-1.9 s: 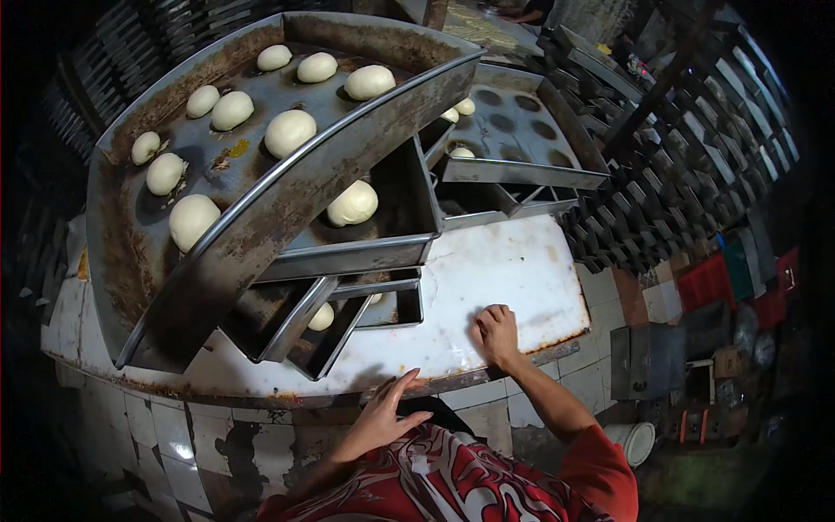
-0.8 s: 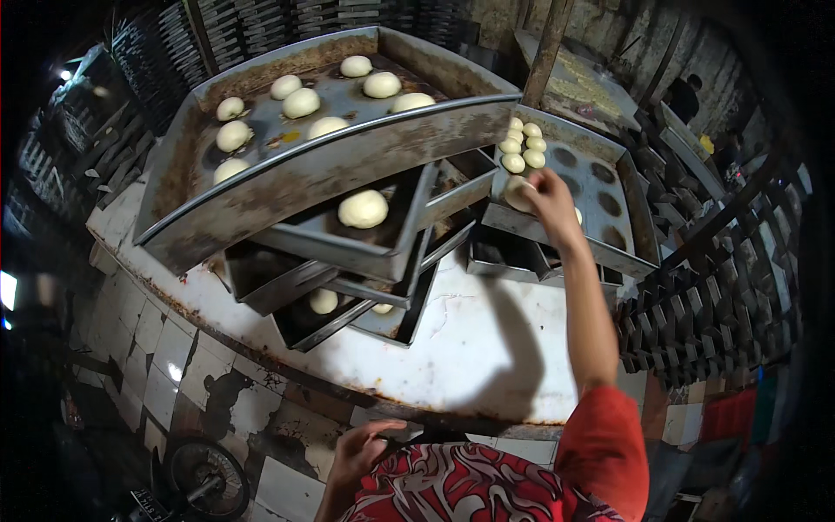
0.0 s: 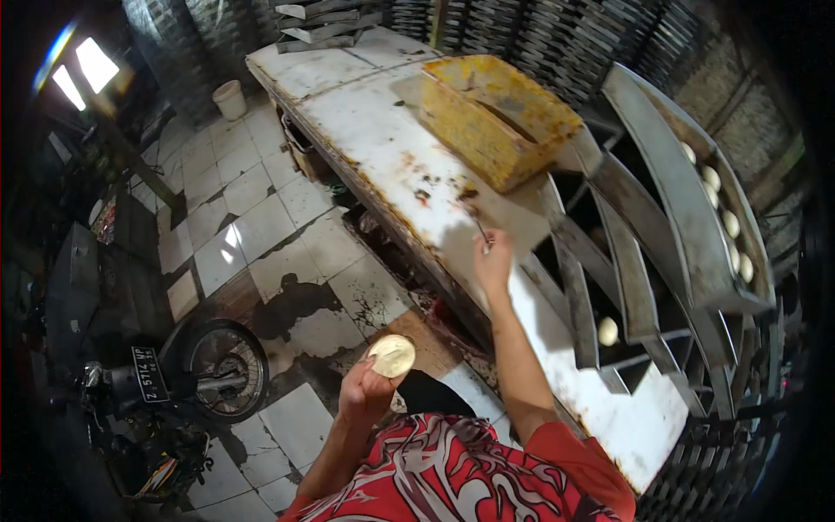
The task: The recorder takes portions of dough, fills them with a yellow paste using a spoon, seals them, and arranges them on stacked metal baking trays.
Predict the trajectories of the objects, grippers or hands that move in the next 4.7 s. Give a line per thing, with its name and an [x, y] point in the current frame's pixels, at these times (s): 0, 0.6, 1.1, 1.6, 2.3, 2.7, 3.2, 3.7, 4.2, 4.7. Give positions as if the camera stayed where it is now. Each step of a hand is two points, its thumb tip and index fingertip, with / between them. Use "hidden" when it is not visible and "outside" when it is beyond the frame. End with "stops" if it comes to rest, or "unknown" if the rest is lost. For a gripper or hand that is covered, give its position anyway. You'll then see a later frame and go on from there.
metal spoon: [480, 230] [477, 93] hidden hidden [467, 110] [468, 193] [484, 246] stops
pale dough ball: [391, 355] [453, 184] [407, 155] [422, 141] [442, 119] [423, 126] [411, 261] [446, 337] [601, 429] [611, 432]
left hand: [373, 358]/[394, 340] [448, 202]/[451, 178] [403, 150]/[416, 153] [412, 130]/[431, 142] [420, 109]/[442, 116] [400, 118]/[424, 120] [399, 252]/[426, 237] [437, 337]/[457, 323] [603, 415]/[609, 412] [588, 440]/[599, 419]
right hand: [477, 237]/[484, 237] [480, 112]/[481, 109] [456, 126]/[458, 131] [461, 128]/[462, 132] [475, 108]/[478, 107] [473, 202]/[476, 195] [424, 238]/[417, 242] [451, 362]/[454, 347] [582, 458]/[597, 449] [615, 421]/[615, 420]

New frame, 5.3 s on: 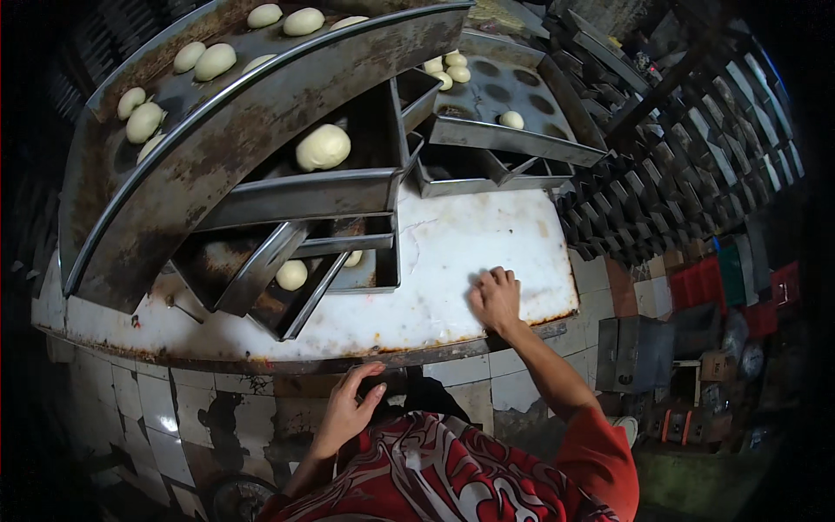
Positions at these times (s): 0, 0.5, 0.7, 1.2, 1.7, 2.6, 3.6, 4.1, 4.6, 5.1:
metal spoon: [184, 311] [184, 311] [184, 311] [184, 311] [184, 311] [71, 202] [100, 226] [178, 297] stops
pale dough ball: [478, 298] [577, 141] [565, 135] stops
pale dough ball: [458, 74] [458, 74] [458, 74] [481, 76] [284, 447] [118, 321] [94, 287] [102, 326] [165, 407] [217, 425]
left hand: [384, 389]/[380, 367] [458, 351]/[459, 328] [445, 351]/[446, 321] [402, 377]/[391, 354] [290, 450]/[286, 432] [115, 343]/[115, 312] [84, 296]/[98, 278] [93, 342]/[94, 313] [159, 416]/[153, 377] [204, 435]/[205, 407]
right hand: [473, 301]/[477, 293] [566, 130]/[566, 122] [540, 126]/[541, 122] [468, 90]/[481, 76] [284, 456]/[279, 451] [79, 213]/[79, 208] [99, 230]/[103, 227] [189, 298]/[184, 294] [144, 386]/[151, 387] [238, 446]/[216, 443]

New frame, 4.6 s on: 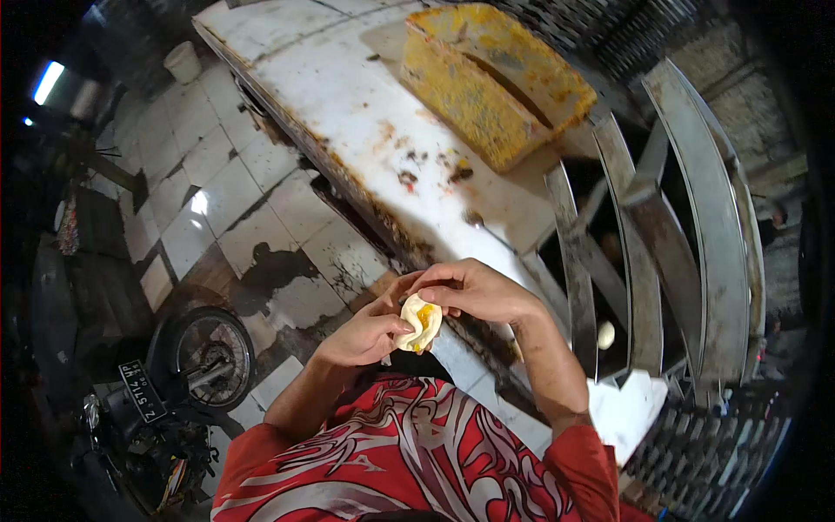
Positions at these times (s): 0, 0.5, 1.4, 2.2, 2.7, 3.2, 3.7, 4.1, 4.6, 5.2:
pale dough ball: [419, 322] [486, 389] [574, 456] [594, 446] [617, 397] [609, 405] [603, 412] [698, 321] [674, 307] hidden
pale dough ball: [703, 293] [703, 293] [703, 293] [703, 293] [703, 293] [703, 293] [703, 293] [703, 293] [704, 274] [488, 460]
left hand: [409, 329]/[430, 279] [471, 397]/[490, 371] [592, 456]/[598, 452] [605, 466]/[612, 452] [636, 404]/[633, 390] [572, 434]/[587, 412] [553, 437]/[568, 412] [583, 432]/[590, 411] [572, 440]/[578, 417] [467, 441]/[474, 422]
right hand: [429, 287]/[424, 289] [489, 424]/[491, 418] [585, 482]/[594, 481] [607, 462]/[627, 445] [616, 438]/[621, 432] [606, 424]/[606, 425] [610, 416]/[614, 414] [704, 328]/[707, 321] [688, 272]/[690, 274] [494, 502]/[497, 493]

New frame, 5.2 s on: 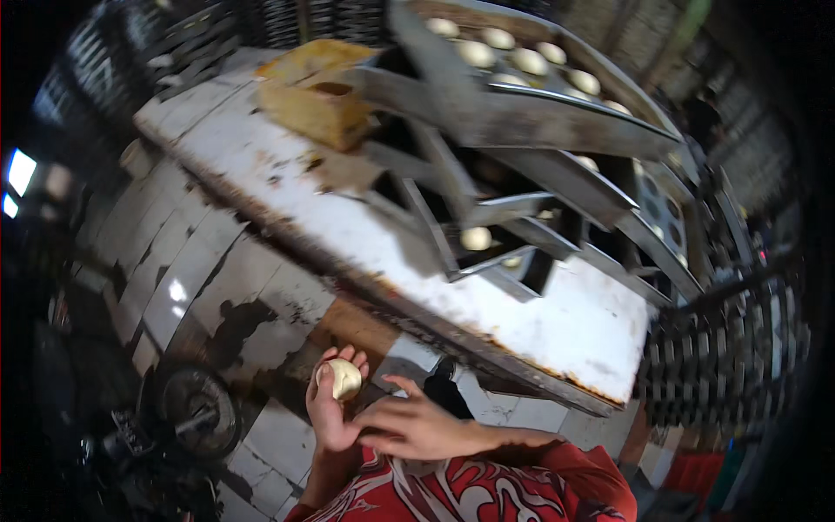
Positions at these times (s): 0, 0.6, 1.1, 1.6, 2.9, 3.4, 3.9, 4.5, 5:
metal spoon: [342, 194] [334, 194] hidden hidden hidden [203, 255] [200, 217] [285, 167] [310, 141]
pale dough ball: [341, 378] [257, 274] [246, 196] [173, 186] [251, 372] [225, 342] [198, 266] [223, 210] [220, 160]
left hand: [326, 367]/[335, 349] [270, 282]/[276, 275] [259, 221]/[266, 207] [187, 201]/[188, 194] [255, 381]/[258, 376] [233, 350]/[238, 348] [205, 283]/[213, 275] [230, 232]/[239, 219] [225, 181]/[239, 177]
right hand: [368, 438]/[365, 423] [350, 202]/[352, 197] [296, 234]/[302, 222] [237, 201]/[241, 201] [305, 254]/[306, 251] [208, 261]/[201, 254] [199, 234]/[200, 229] [274, 175]/[276, 174] [310, 104]/[314, 106]

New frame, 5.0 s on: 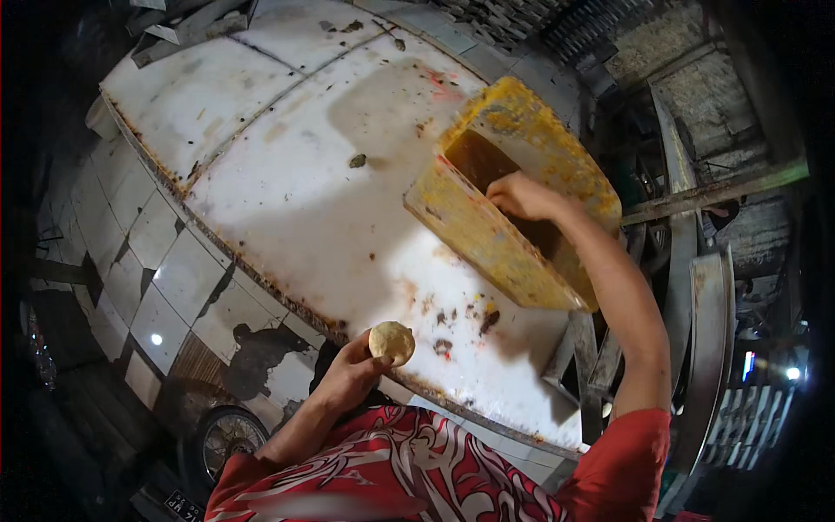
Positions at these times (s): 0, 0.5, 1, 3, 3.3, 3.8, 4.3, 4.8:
metal spoon: [528, 318] [520, 246] [497, 320] [517, 367] stops
pale dough ball: [391, 343] [410, 306] [490, 310] [598, 473] [611, 433] [646, 413] [677, 393] hidden
left hand: [390, 360]/[396, 334] [406, 310]/[417, 299] [466, 293]/[490, 295] [600, 478]/[605, 469] [601, 441]/[617, 424] [586, 457]/[594, 441] [597, 457]/[603, 445] [581, 475]/[575, 464]
right hand: [493, 201]/[492, 200] [526, 246]/[525, 251] [495, 329]/[497, 324] [600, 480]/[605, 478] [624, 424]/[620, 420] [601, 424]/[600, 422] [674, 398]/[675, 393] [678, 290]/[676, 288]

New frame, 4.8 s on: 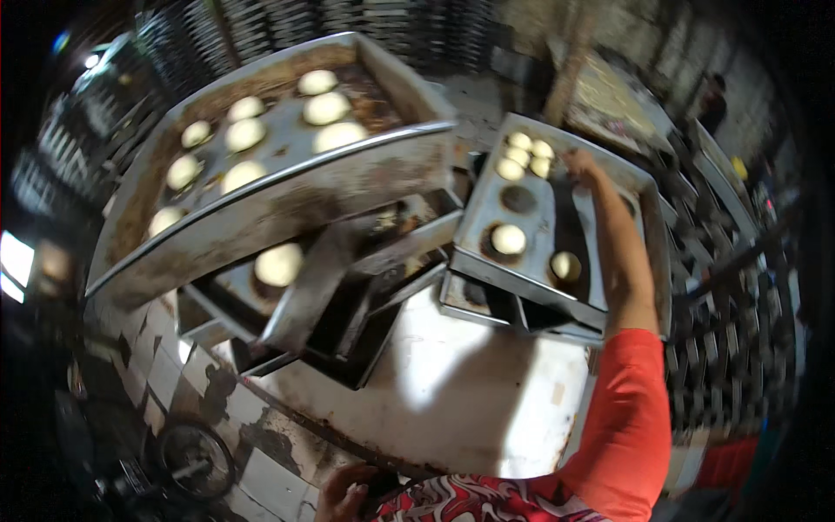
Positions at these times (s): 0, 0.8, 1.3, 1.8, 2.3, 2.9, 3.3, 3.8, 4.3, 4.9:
metal spoon: [217, 290] [217, 290] [227, 278] [170, 161] [172, 194] [177, 235] [227, 284] [227, 284] [227, 284] hidden
pale dough ball: [541, 167] [282, 431] [236, 401] [274, 291] [226, 309] [237, 261] [220, 304] [239, 366] [296, 398] [470, 393]
left hand: [362, 484]/[358, 463] [234, 455]/[232, 438] [191, 397]/[197, 385] [152, 283]/[164, 263] [153, 264]/[167, 258] [145, 228]/[160, 221] [151, 276]/[166, 262] [161, 347]/[171, 334] [198, 386]/[211, 381] [436, 430]/[447, 401]
right hand: [563, 166]/[570, 171] [219, 456]/[217, 447] [236, 284]/[238, 273] [176, 169]/[179, 167] [210, 211]/[215, 213] [179, 238]/[181, 237] [223, 287]/[226, 287] [158, 339]/[158, 335] [203, 405]/[205, 392] [470, 400]/[468, 395]

